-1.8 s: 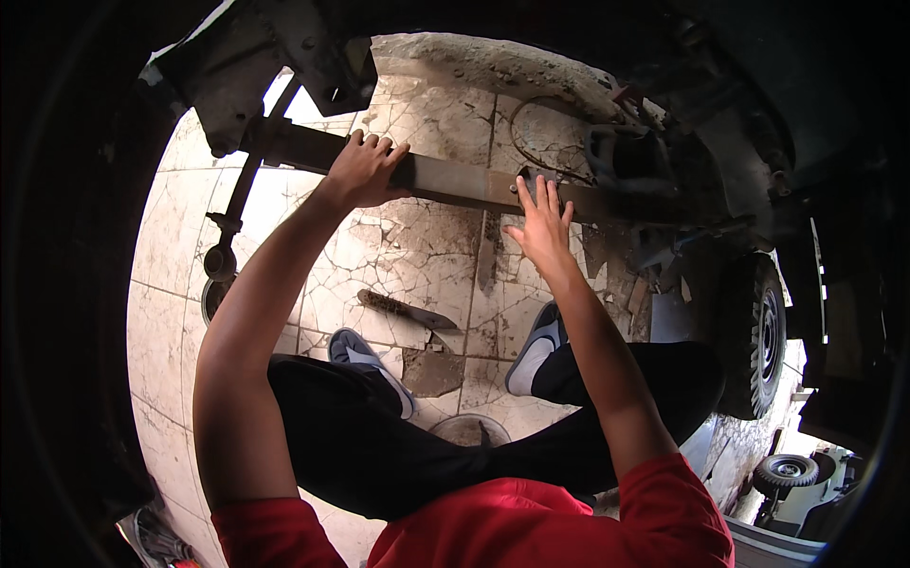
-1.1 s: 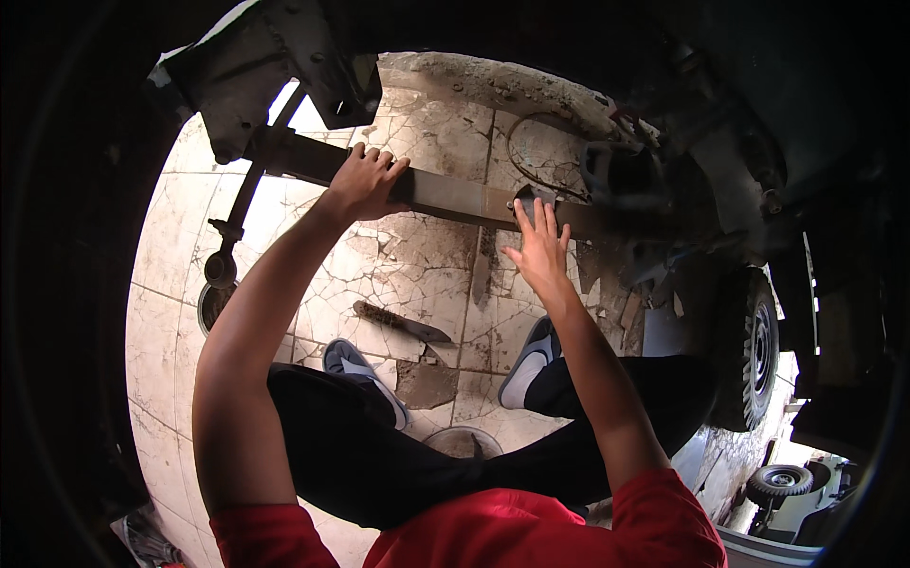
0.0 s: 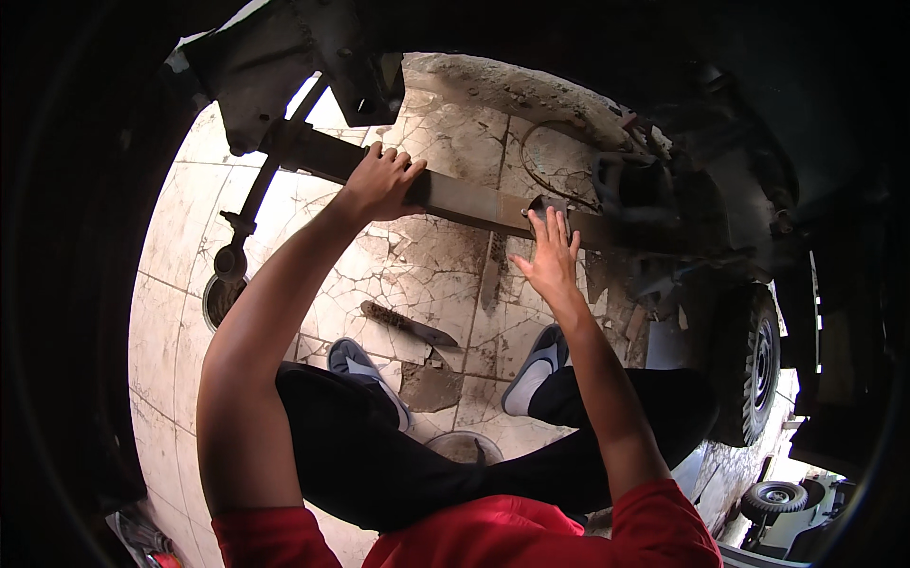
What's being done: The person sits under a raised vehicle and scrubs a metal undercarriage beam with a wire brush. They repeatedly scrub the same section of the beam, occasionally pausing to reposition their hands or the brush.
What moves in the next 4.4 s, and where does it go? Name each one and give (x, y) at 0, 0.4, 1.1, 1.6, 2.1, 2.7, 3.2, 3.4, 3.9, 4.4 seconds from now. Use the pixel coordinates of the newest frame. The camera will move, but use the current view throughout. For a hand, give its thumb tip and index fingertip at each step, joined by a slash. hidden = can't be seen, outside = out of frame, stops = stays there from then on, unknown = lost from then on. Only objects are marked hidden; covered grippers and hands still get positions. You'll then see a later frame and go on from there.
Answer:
dark piece of sandpaper: (546, 210) (545, 211) (546, 197) (578, 212) (571, 214) (622, 231) (624, 232) (615, 231) (629, 228) (619, 217)
right hand: (512, 257)/(533, 211) (508, 258)/(531, 214) (506, 245)/(532, 193) (533, 256)/(564, 205) (542, 267)/(556, 215) (589, 265)/(602, 224) (589, 259)/(608, 225) (593, 270)/(605, 229) (600, 272)/(617, 222) (590, 266)/(611, 210)

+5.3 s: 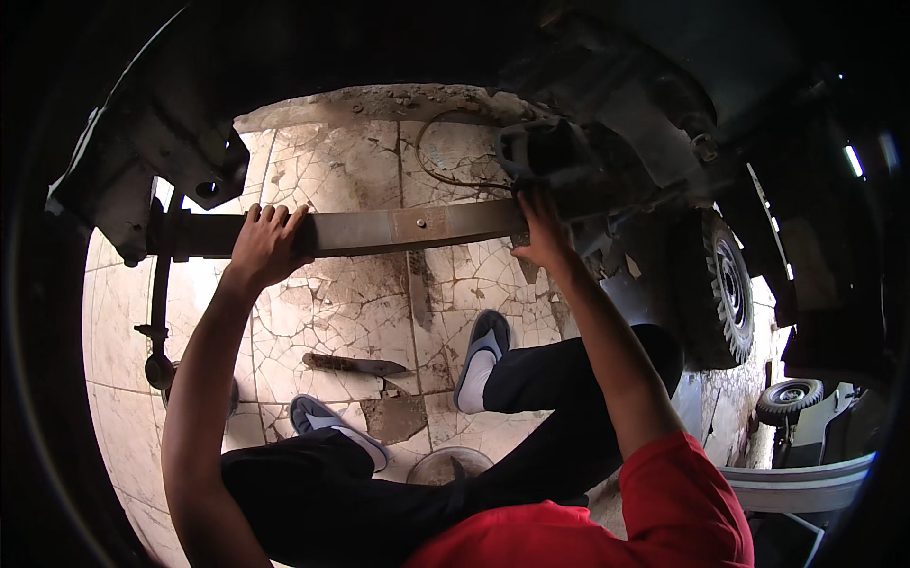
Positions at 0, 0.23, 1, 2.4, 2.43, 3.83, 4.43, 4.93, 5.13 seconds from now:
wooden-handled wire brush: (355, 366) (355, 366) (355, 366) (355, 366) (355, 366) (403, 216) (421, 213) (555, 218) (416, 220)
dark piece of sandpaper: (530, 192) (533, 209) (519, 192) (394, 312) (393, 315) (383, 333) stops
left hand: (306, 262)/(302, 206) (305, 260)/(299, 204) (306, 262)/(298, 208) (327, 249)/(312, 198) (329, 248)/(313, 196) (247, 186)/(236, 197) (246, 183)/(235, 187) (236, 185)/(234, 180) (237, 191)/(231, 198)
right hand: (514, 255)/(520, 194) (522, 272)/(522, 210) (505, 256)/(509, 195) (396, 354)/(382, 328) (392, 350)/(380, 323) (409, 268)/(412, 222) (420, 261)/(428, 224) (545, 249)/(557, 220) (421, 274)/(423, 235)

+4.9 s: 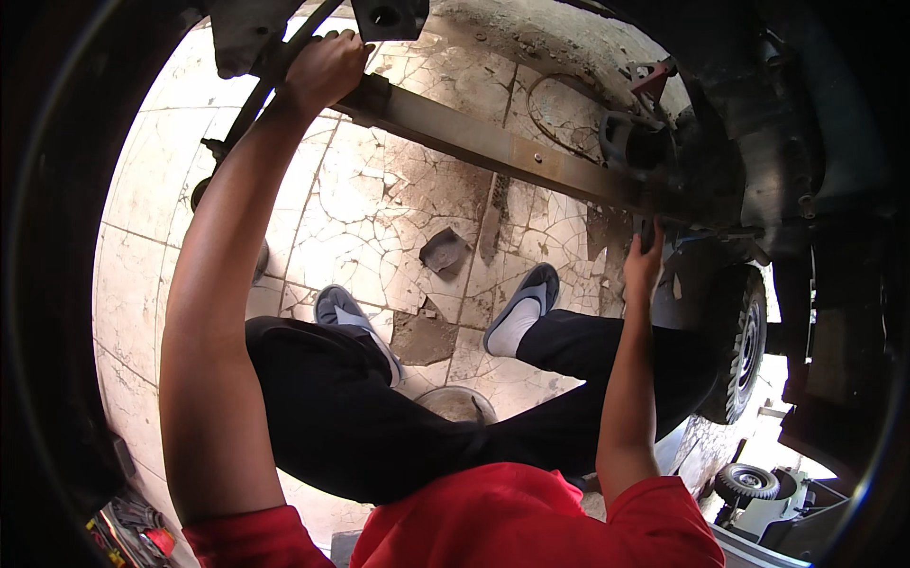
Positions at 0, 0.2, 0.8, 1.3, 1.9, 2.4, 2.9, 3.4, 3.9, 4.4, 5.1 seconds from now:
wooden-handled wire brush: (648, 206) (532, 152) (554, 176) (650, 201) (555, 160) (604, 180) (614, 170) (632, 193) (626, 176) (642, 198) (631, 203)
left hand: (360, 50)/(358, 46) (360, 56)/(348, 62) (361, 53)/(349, 60) (352, 53)/(344, 56) (358, 54)/(349, 59) (389, 74)/(390, 54) (415, 126)/(412, 89) (393, 139)/(409, 86) (395, 143)/(411, 91) (401, 143)/(417, 91) (395, 142)/(405, 90)
right hand: (628, 230)/(647, 209) (517, 204)/(532, 168) (541, 210)/(558, 178) (628, 228)/(643, 203) (537, 203)/(560, 170) (581, 210)/(616, 197) (619, 200)/(622, 161) (621, 226)/(634, 194) (613, 210)/(625, 176) (629, 226)/(645, 197) (629, 223)/(636, 198)

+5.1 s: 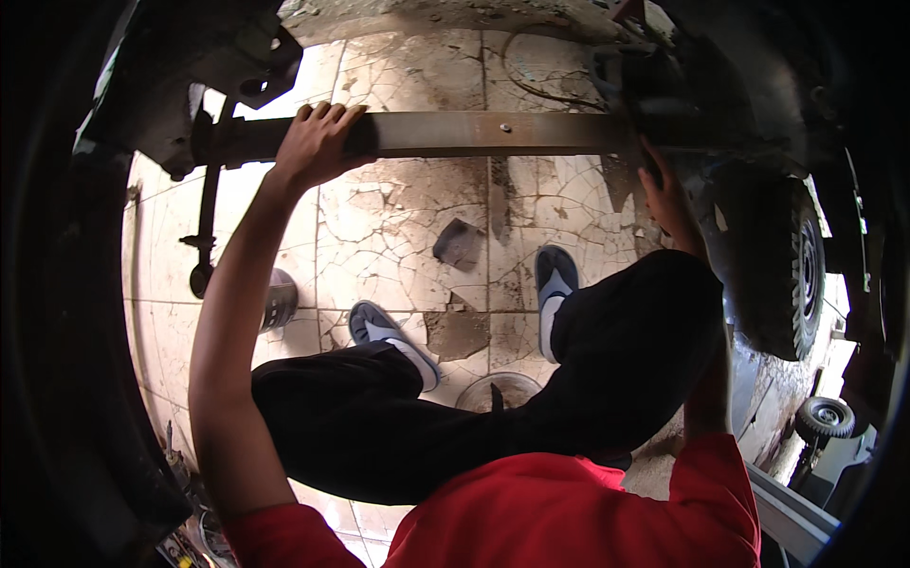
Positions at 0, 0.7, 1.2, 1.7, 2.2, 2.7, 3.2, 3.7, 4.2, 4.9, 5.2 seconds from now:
wooden-handled wire brush: (640, 149) (647, 171) (627, 164) (625, 136) (622, 110) (645, 112) (653, 121) (636, 137) (631, 142) (653, 150) (643, 147)
right hand: (644, 171)/(646, 141) (647, 186)/(650, 161) (630, 191)/(635, 165) (624, 158)/(628, 132) (623, 135)/(626, 111) (649, 134)/(654, 115) (649, 135)/(652, 119) (634, 159)/(638, 133) (630, 168)/(633, 139) (653, 173)/(660, 147) (643, 173)/(650, 147)

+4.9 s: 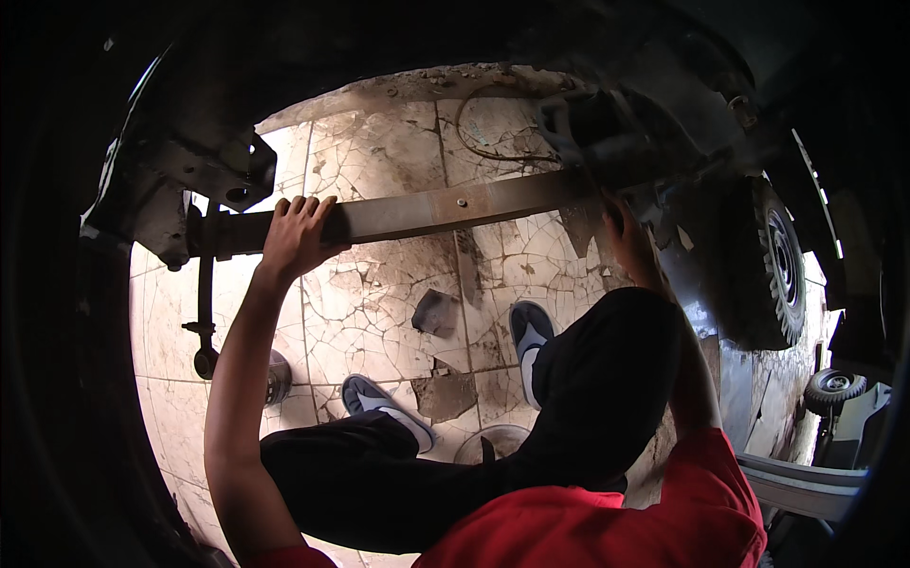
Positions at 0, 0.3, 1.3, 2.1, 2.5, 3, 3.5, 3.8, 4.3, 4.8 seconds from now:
wooden-handled wire brush: (599, 193) (588, 193) (577, 146) (584, 160) (582, 179) (586, 180) (567, 171) (569, 170) (592, 164) (573, 176)
right hand: (602, 215)/(605, 189) (592, 218)/(595, 191) (581, 170)/(585, 151) (585, 189)/(590, 164) (588, 204)/(590, 180) (592, 204)/(592, 179) (575, 195)/(576, 170) (575, 193)/(574, 165) (590, 189)/(590, 163) (582, 205)/(582, 179)

